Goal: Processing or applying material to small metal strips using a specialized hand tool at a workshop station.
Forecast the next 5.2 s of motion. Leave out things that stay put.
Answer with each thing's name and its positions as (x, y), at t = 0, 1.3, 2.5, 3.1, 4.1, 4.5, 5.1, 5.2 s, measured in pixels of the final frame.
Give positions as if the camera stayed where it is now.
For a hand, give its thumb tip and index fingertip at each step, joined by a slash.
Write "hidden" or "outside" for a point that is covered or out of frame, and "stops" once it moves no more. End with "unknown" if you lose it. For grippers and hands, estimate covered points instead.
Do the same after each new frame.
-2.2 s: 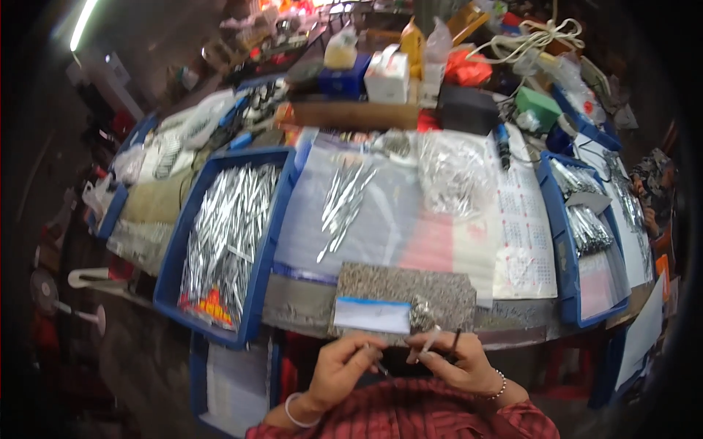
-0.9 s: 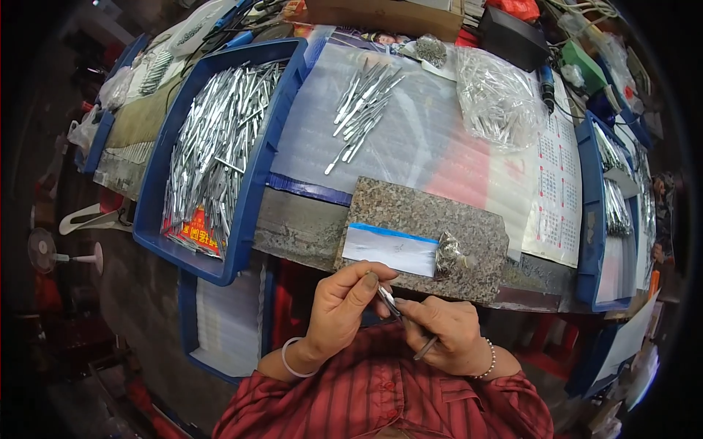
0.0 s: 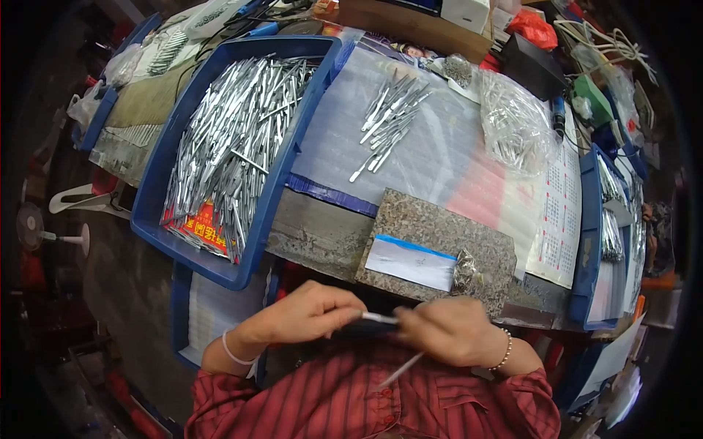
black-handled screwdriver-like tool: (421, 356) (518, 309) (466, 275) (499, 287) (478, 278) (472, 274) (386, 305) (386, 304)
slim silver metal strip tool: (379, 318) (396, 266) (386, 265) (398, 256) (391, 294) (391, 302) (346, 335) (313, 320)
left hand: (355, 313)/(362, 314) (363, 276)/(368, 264) (359, 265)/(360, 260) (360, 259)/(359, 254) unknown
right hand: (414, 339)/(411, 313) (534, 314)/(491, 280) (442, 267)/(424, 254) (502, 283)/(474, 262) (464, 276)/(441, 269) (429, 294)/(427, 288) (370, 322)/(361, 312) (368, 315)/(358, 306)

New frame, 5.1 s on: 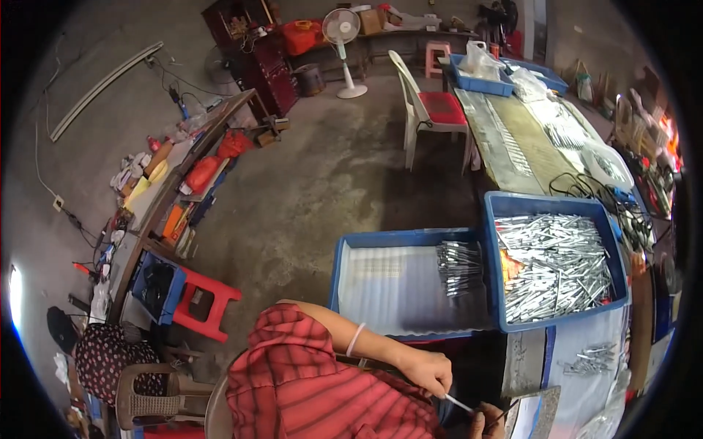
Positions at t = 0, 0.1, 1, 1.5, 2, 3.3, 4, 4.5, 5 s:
black-handled screwdriver-like tool: (497, 419) (498, 419) (485, 403) (487, 397) (519, 422) outside outside outside outside
slim silver metal strip tool: (458, 403) (453, 373) hidden hidden hidden hidden hidden hidden hidden
left hand: (442, 395)/(438, 397) (439, 370)/(435, 372) (462, 259)/(462, 260) (458, 366)/(458, 363) (458, 417)/(464, 413) (520, 332)/(527, 328) (578, 308)/(582, 306) (585, 333)/(583, 324) (595, 332)/(590, 325)
right hand: (480, 415)/(482, 406) (486, 412)/(486, 402) (470, 396)/(469, 392) (469, 397)/(467, 392) (496, 416)/(485, 414) outside outside outside outside

